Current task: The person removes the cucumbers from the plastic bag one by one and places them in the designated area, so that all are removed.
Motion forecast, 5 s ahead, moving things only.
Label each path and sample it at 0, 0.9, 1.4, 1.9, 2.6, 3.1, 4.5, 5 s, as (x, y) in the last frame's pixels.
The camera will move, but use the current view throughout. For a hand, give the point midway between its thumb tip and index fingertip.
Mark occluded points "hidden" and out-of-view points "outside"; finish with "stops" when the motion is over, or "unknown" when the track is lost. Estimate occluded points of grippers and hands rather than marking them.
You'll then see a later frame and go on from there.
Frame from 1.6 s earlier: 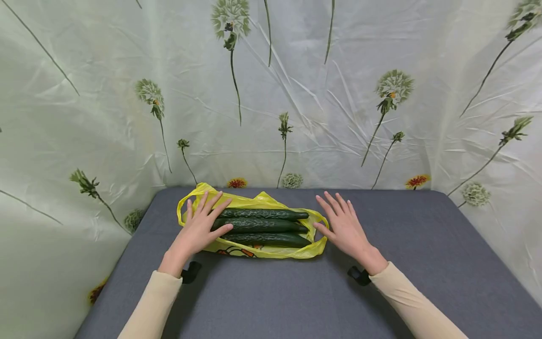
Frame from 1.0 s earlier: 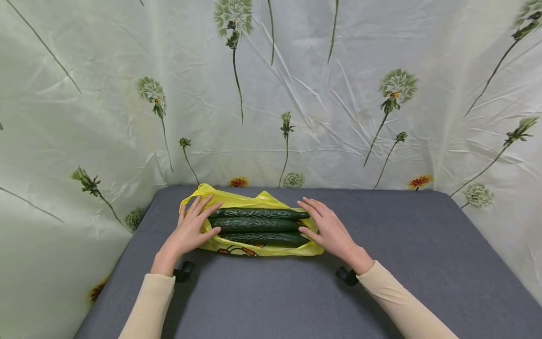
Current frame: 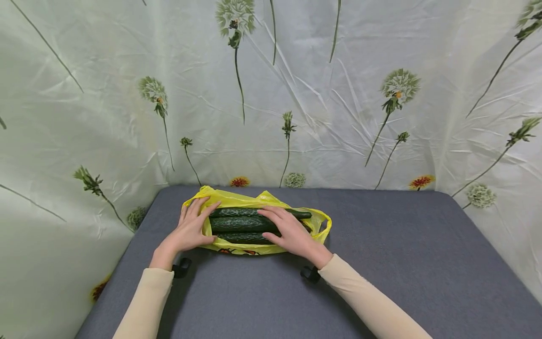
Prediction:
dark green cucumber: (257, 224) (257, 224) (257, 225) (257, 225) (261, 218) (270, 214) (313, 207) (325, 201)
right hand: (257, 225) (242, 226) (240, 227) (240, 226) (252, 217) (268, 214) (305, 206) (317, 202)

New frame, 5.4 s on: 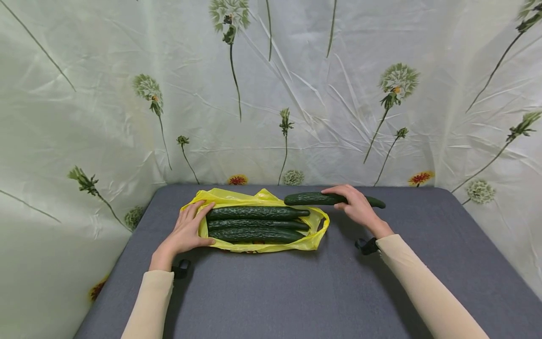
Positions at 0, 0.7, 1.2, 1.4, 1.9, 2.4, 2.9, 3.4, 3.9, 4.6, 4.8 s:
dark green cucumber: (334, 199) (349, 196) (364, 194) (366, 193) (367, 193) (365, 195) (362, 191) stops
right hand: (326, 200) (341, 197) (355, 194) (356, 194) (358, 193) (357, 193) (357, 190) (354, 189) (351, 189) (335, 192) (329, 193)

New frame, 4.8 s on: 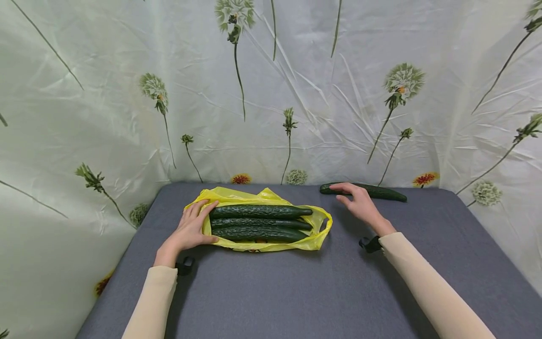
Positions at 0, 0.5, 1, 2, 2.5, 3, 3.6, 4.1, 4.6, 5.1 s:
right hand: (332, 193) (311, 195) (293, 201) (262, 210) (257, 211) (253, 211) (250, 214) (250, 213) (253, 211) (265, 211)

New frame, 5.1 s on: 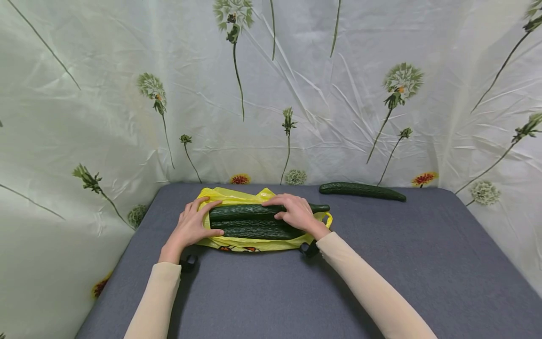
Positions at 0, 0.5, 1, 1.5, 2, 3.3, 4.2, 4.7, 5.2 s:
long dark green cucumber: (268, 212) (273, 213) (281, 210) (292, 210) (301, 210) (319, 208) (336, 207) (343, 208) (352, 208)
right hand: (265, 211) (273, 212) (282, 211) (294, 211) (302, 212) (321, 211) (337, 210) (344, 211) (351, 211)

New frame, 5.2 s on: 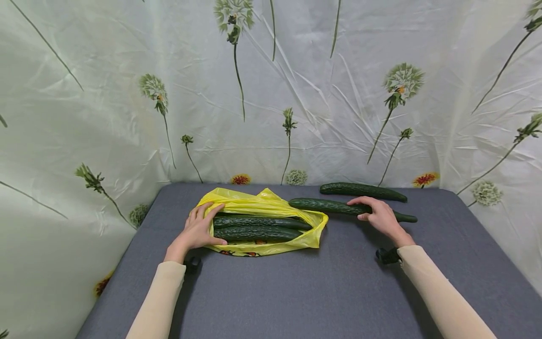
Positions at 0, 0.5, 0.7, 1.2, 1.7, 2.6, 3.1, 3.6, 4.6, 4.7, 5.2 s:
long dark green cucumber: (352, 208) (363, 207) (366, 207) (375, 205) (380, 205) stops
right hand: (352, 211) (361, 210) (365, 210) (374, 208) (378, 207) (380, 201) (380, 199) (381, 204) (383, 200) (382, 201) (373, 201)

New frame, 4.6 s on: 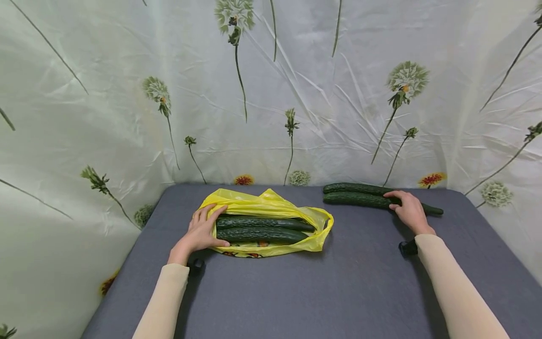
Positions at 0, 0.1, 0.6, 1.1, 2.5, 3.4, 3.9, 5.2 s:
right hand: (387, 201) (387, 201) (377, 202) (353, 205) (285, 213) (260, 226) (258, 230) (257, 234)

